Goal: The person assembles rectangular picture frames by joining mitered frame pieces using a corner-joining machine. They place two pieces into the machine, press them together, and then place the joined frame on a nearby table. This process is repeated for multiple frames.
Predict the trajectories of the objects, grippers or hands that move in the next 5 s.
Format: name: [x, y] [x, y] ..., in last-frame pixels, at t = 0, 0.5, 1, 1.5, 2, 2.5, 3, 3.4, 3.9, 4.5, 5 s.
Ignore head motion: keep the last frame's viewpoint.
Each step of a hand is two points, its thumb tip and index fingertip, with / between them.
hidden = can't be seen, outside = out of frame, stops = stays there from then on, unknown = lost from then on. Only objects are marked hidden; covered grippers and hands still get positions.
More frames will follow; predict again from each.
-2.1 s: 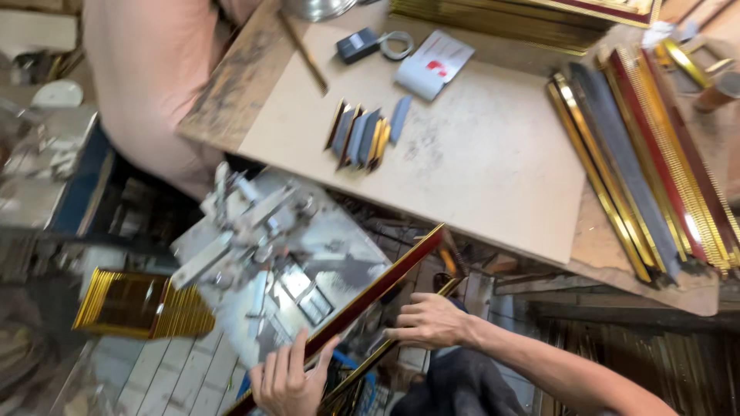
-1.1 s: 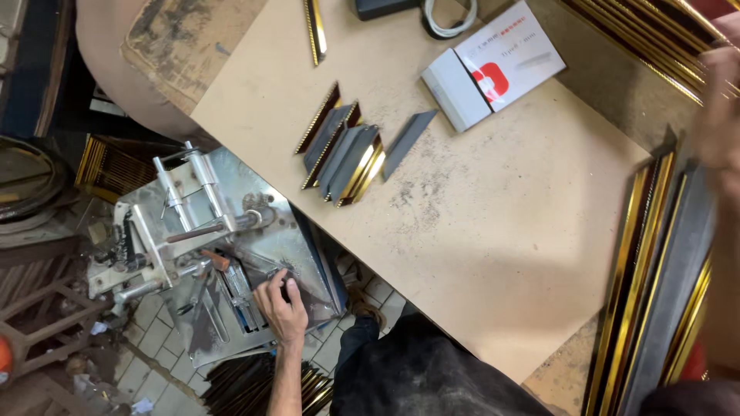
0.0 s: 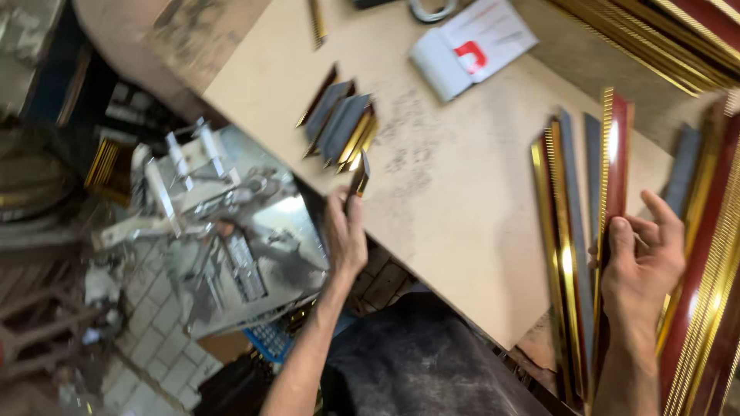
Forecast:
short red and gold frame piece: [360, 179] [356, 332] [255, 376] [227, 285] [218, 257] [224, 253] [229, 249] [232, 248] [419, 114] [465, 102] [465, 102]
long red and gold frame piece: [610, 214] [426, 222] [355, 314] [334, 288] [306, 274] [311, 274] [311, 276] [329, 282] [494, 226] [510, 243] [510, 243]
short red and gold frame piece: hidden hidden hidden hidden hidden hidden hidden hidden hidden [373, 135] [242, 256]
long red and gold frame piece: hidden hidden hidden hidden hidden hidden hidden hidden hidden [582, 240] [421, 263]
left hand: [362, 202]/[357, 195] [379, 327]/[398, 316] [285, 349]/[280, 342] [258, 298]/[236, 284] [248, 274]/[235, 259] [251, 270]/[234, 256] [252, 266]/[236, 257] [236, 265]/[227, 267] [270, 274]/[268, 266] [369, 147]/[365, 140] [260, 264]/[259, 252]
right hand: [618, 220]/[639, 197] [448, 174]/[479, 156] [360, 337]/[330, 325] [336, 272]/[322, 254] [295, 251]/[285, 236] [295, 246]/[283, 232] [287, 246]/[285, 237] [306, 269]/[291, 240] [493, 285]/[505, 264] [573, 237]/[596, 228] [429, 292]/[423, 265]

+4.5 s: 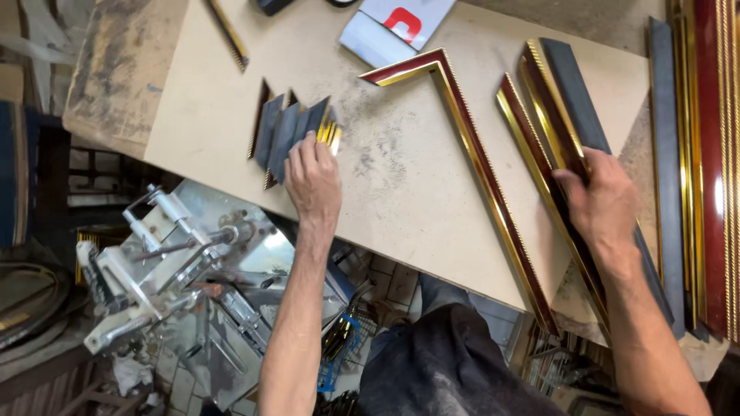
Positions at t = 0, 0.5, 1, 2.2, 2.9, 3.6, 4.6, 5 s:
short red and gold frame piece: [401, 68] [401, 68] [401, 68] [401, 68] [401, 68] [431, 30] [302, 238] [303, 233]
long red and gold frame piece: [495, 191] [495, 191] [495, 191] [495, 191] [495, 191] [509, 177] [344, 364] [343, 372]
short red and gold frame piece: [326, 136] [238, 304] [257, 312] [228, 297] outside outside outside outside
long red and gold frame piece: [572, 168] [417, 249] [355, 295] [338, 285] [345, 367] [398, 348] [237, 390] [232, 371]
left hand: [327, 149]/[320, 144] [259, 306]/[254, 294] [260, 328]/[245, 321] [241, 310]/[227, 311] [345, 362]/[329, 346] [371, 347]/[359, 335] [255, 404]/[222, 397] [243, 362]/[225, 348]
right hand: [562, 167]/[583, 150] [435, 275]/[419, 251] [317, 296]/[306, 282] [289, 276]/[288, 269] [404, 363]/[384, 336] [499, 215]/[505, 218] [314, 267]/[313, 249] [307, 260]/[316, 243]

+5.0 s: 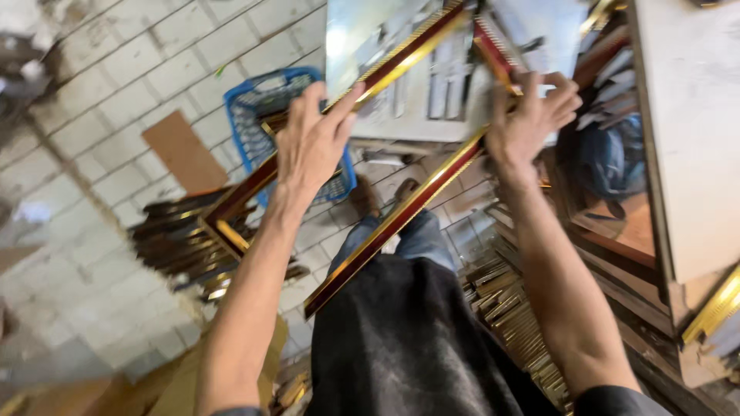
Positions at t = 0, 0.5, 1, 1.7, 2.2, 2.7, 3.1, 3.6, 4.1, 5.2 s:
short red and gold frame piece: [495, 55] [470, 39] [467, 38] [479, 43] [491, 40] [348, 156] [239, 244] [244, 243] [246, 234] hidden
long red and gold frame piece: [405, 210] [398, 171] [415, 153] [412, 152] [370, 184] [147, 190] [327, 134] [328, 121] [337, 115] [428, 160]
short red and gold frame piece: [229, 237] [239, 232] [242, 232] [240, 242] [227, 229] [358, 149] [473, 78] [471, 32] [468, 38] [524, 165]
long red and gold frame piece: [335, 116] [339, 116] [335, 117] [330, 124] [329, 110] [144, 209] [397, 177] [397, 170] [399, 169] [421, 218]
left hand: [348, 117]/[356, 84] [371, 108]/[375, 76] [409, 72]/[403, 45] [417, 64]/[408, 48] [251, 245]/[234, 249] outside/[31, 223] [447, 43]/[429, 43] [401, 74]/[396, 51] [409, 71]/[399, 48] [350, 179]/[325, 152]
right hand: [498, 83]/[521, 76] [476, 64]/[489, 53] [473, 65]/[488, 53] [473, 57]/[500, 57] [481, 88]/[502, 46] [475, 81]/[495, 39] [466, 118]/[497, 48] [470, 65]/[485, 56] [470, 65]/[486, 54] [430, 240]/[432, 210]

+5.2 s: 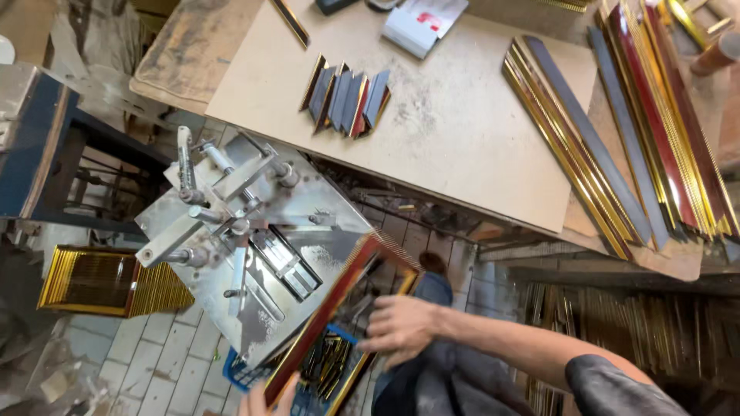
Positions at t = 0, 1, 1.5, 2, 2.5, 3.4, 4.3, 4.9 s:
short red and gold frame piece: hidden [373, 131] [323, 244] [272, 263] [268, 259] [263, 251] hidden hidden
long red and gold frame piece: hidden hidden [563, 71] [387, 250] [379, 236] [376, 230] hidden hidden
short red and gold frame piece: hidden hidden [375, 119] [375, 119] [375, 119] [375, 119] [375, 119] [360, 159]
long red and gold frame piece: hidden hidden hidden hidden hidden hidden [565, 136] [554, 159]
left hand: [297, 376]/[268, 374] [386, 149]/[372, 138] [333, 256]/[312, 251] [277, 291]/[262, 284] [278, 283]/[261, 273] [271, 274]/[260, 273] [390, 175]/[377, 154] [354, 196]/[349, 195]

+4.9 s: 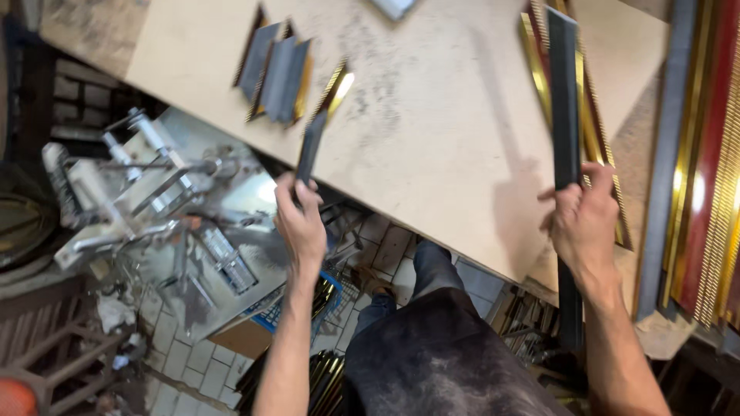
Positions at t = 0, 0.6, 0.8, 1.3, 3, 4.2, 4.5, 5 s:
long red and gold frame piece: hidden hidden hidden hidden hidden [590, 74] [595, 111] [625, 129]
short red and gold frame piece: [311, 148] [216, 250] [210, 232] [210, 238] outside outside outside outside
long red and gold frame piece: [565, 173] [339, 244] [330, 228] [325, 235] [367, 344] [313, 367] [312, 353] [294, 364]
long gray-backed gold frame piece: hidden hidden hidden hidden hidden [508, 218] [480, 257] [435, 265]
left hand: [305, 189]/[304, 184] [234, 270]/[218, 264] [227, 250]/[217, 243] [235, 252]/[218, 245] [339, 345]/[336, 341] [300, 382]/[293, 375] [298, 381]/[290, 371] [278, 383]/[269, 373]
right hand: [564, 184]/[571, 171] [317, 246]/[299, 234] [296, 228]/[287, 218] [276, 223]/[261, 210] [596, 174]/[609, 165] [637, 167]/[645, 147] [593, 150]/[618, 124] [600, 151]/[613, 153]

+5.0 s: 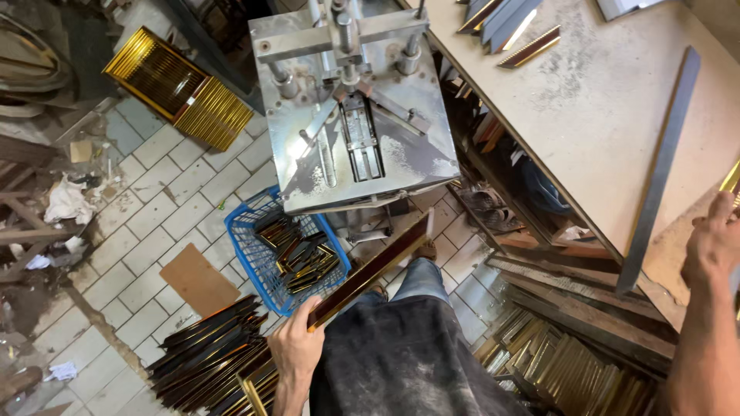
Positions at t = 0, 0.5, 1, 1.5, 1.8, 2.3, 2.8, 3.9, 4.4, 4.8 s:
short red and gold frame piece: hidden hidden [396, 138] [386, 127] [379, 127] [384, 121] [387, 118] hidden [224, 308] [234, 316]
long red and gold frame piece: [728, 185] [517, 192] [355, 271] [367, 257] [348, 245] [371, 221] [369, 224] [108, 319] [293, 210] [287, 217]
short red and gold frame piece: [252, 395] [236, 295] outside [218, 319] [220, 316] [242, 328] [240, 333] hidden [397, 144] [381, 119]
long red and gold frame piece: [345, 295] [427, 284] [291, 299] [288, 205] [290, 211] [301, 206] [300, 205] [122, 371] [366, 225] [357, 227]
left hand: [319, 309]/[317, 293] [376, 263]/[364, 254] [281, 316]/[269, 304] [293, 218]/[288, 193] [322, 195]/[317, 170] [348, 148]/[339, 134] [347, 146]/[338, 127] [9, 272]/[24, 246] [370, 129]/[362, 135] [338, 169]/[330, 155]
right hand: [707, 193]/[707, 203] [450, 217]/[427, 214] [402, 159]/[416, 146] [398, 149]/[399, 136] [386, 143]/[391, 129] [396, 136]/[407, 127] [398, 131]/[415, 109] [396, 141]/[404, 112] [397, 166]/[402, 129] [388, 139]/[398, 128]

